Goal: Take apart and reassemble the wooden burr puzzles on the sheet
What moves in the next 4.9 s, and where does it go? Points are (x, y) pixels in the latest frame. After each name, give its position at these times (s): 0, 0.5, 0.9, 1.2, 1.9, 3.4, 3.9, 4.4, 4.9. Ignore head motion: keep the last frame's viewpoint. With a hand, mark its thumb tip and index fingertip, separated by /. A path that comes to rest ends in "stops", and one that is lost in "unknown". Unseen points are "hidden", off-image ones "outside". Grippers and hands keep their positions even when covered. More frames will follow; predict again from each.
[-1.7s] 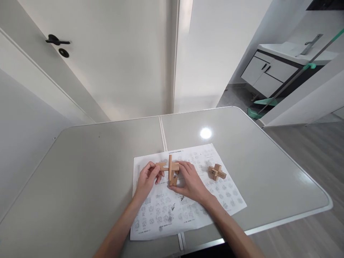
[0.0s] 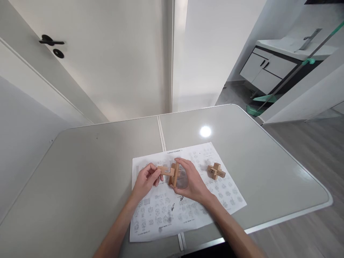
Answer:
flat brown wooden piece with side notch: (167, 171) (167, 171) (163, 166) (159, 166) (160, 180) (162, 184) (164, 182) (144, 171) (143, 171)
flat brown wooden piece with closed slot: (176, 175) (175, 175) (182, 169) (181, 169) (181, 173) (174, 175) (175, 178) (151, 164) (150, 166)
flat brown wooden piece with T-shaped notch: (171, 179) (171, 179) (171, 179) (171, 179) (171, 179) (167, 178) (168, 181) (147, 168) (147, 169)
left hand: (161, 169)/(155, 176) (160, 169)/(155, 176) (153, 164)/(149, 173) (150, 162)/(148, 171) (157, 166)/(156, 173) (178, 197)/(175, 164) (177, 188)/(178, 173) (154, 169)/(152, 159) (154, 169)/(150, 160)
right hand: (175, 184)/(176, 160) (175, 183)/(175, 160) (179, 177)/(183, 155) (177, 177)/(182, 154) (179, 183)/(179, 159) (173, 186)/(173, 161) (179, 172)/(177, 160) stops

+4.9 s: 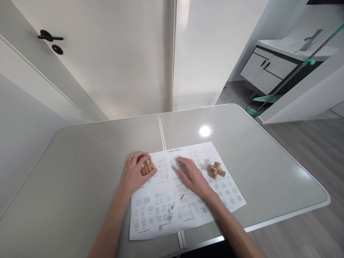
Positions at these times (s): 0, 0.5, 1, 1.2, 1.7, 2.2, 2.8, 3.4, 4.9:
flat brown wooden piece with side notch: (144, 169) (143, 169) (136, 169) stops
pale notched wooden block: (212, 169) (212, 169) (212, 169) (212, 170) (174, 184) (176, 195) (176, 191) (176, 191) (179, 184)
pale notched wooden block: (216, 170) (216, 170) (216, 170) (215, 170) (178, 186) (179, 199) (181, 192) (180, 191) (187, 185)
pale notched wooden block: (221, 173) (221, 173) (221, 173) (218, 173) (182, 188) (184, 199) (187, 191) (186, 190) (190, 190)
left hand: (154, 168)/(150, 159) (155, 168)/(150, 155) (169, 179)/(172, 172) (172, 182)/(175, 176) (182, 201)/(185, 179) (181, 227)/(188, 193) (188, 212)/(186, 184) (187, 209)/(187, 184) (180, 187)/(182, 186)
right hand: (180, 170)/(176, 160) (190, 180)/(185, 171) (223, 172)/(226, 174) (218, 173)/(220, 177) (183, 191)/(183, 194) (182, 206)/(180, 213) (186, 197)/(186, 199) (187, 196)/(185, 196) (189, 196)/(185, 198)

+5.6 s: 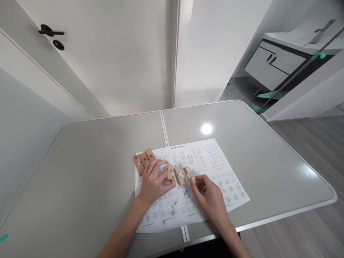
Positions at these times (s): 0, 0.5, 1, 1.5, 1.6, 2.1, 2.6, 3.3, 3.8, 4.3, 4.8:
pale notched wooden block: (170, 172) (174, 177) (172, 182) (162, 181) (161, 181) (157, 183) (154, 184) stops
pale notched wooden block: (179, 176) (179, 176) (176, 178) (166, 179) (167, 185) (162, 183) (158, 181) stops
pale notched wooden block: (190, 174) (186, 174) (183, 178) (171, 179) (170, 179) (166, 178) (162, 178) stops
left hand: (169, 174)/(165, 183) (175, 182)/(168, 189) (178, 187)/(175, 183) (168, 176)/(170, 174) (172, 180)/(173, 178) (168, 176)/(170, 178) (128, 151)/(130, 152) (131, 151)/(131, 152) stops
right hand: (191, 181)/(194, 184) (187, 179)/(192, 183) (184, 184)/(184, 183) (173, 187)/(169, 179) (171, 187)/(165, 180) (188, 185)/(181, 184) (212, 180)/(208, 180) stops

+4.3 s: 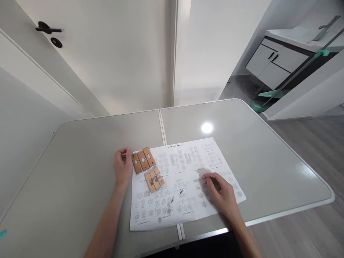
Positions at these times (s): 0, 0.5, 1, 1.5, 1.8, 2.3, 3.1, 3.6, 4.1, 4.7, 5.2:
left hand: (130, 149)/(129, 151) (130, 149)/(130, 151) (130, 149)/(130, 150) (131, 150)/(131, 152) (131, 150)/(132, 152) (131, 152)/(132, 153) (126, 151)/(128, 153) (125, 151)/(128, 154) (127, 151)/(129, 154) (135, 152)/(133, 152) (153, 166)/(145, 148)

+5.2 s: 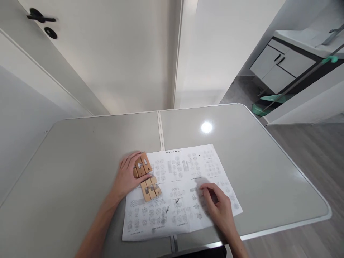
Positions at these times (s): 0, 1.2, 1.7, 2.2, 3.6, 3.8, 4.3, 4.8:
flat brown wooden piece with side notch: (135, 171) (134, 173) (180, 209) (161, 189) (176, 183) (176, 183) (173, 181) (174, 178)
flat brown wooden piece with closed slot: (146, 163) (146, 164) (196, 205) (174, 184) (191, 182) (192, 182) (194, 182) (197, 184)
flat brown wooden piece with T-shaped notch: (140, 167) (141, 169) (190, 204) (170, 187) (191, 186) stops
left hand: (150, 173)/(142, 154) (149, 173)/(140, 153) (199, 234)/(197, 187) (176, 197)/(175, 170) (177, 189)/(173, 186) (176, 189)/(172, 189) (173, 187)/(170, 192) (171, 183)/(169, 192)
right hand: (205, 189)/(201, 190) (205, 189)/(201, 190) (206, 188)/(201, 190) (206, 189)/(201, 189) (191, 185)/(195, 182) (192, 185)/(195, 184) (197, 181)/(197, 190) (200, 182)/(199, 192)

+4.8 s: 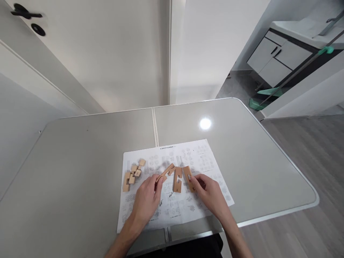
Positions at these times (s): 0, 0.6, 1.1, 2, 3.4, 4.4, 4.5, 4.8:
flat brown wooden piece with side notch: (167, 173) (167, 174) (172, 184) (172, 181) (177, 181) (161, 174) stops
flat brown wooden piece with closed slot: (189, 178) (190, 178) (182, 178) (181, 174) (171, 182) (160, 180) (161, 180) (163, 182)
left hand: (163, 179)/(162, 187) (163, 178)/(161, 190) (168, 182)/(166, 195) (167, 183)/(167, 196) (170, 182)/(173, 191) (160, 182)/(164, 190) (161, 183)/(165, 189) (165, 187)/(169, 187)
right hand: (191, 176)/(191, 186) (191, 177)/(193, 184) (189, 177)/(186, 179) (189, 186)/(185, 174) (179, 201)/(173, 189) (176, 188)/(182, 168) (179, 186)/(187, 168) (181, 188)/(181, 175)

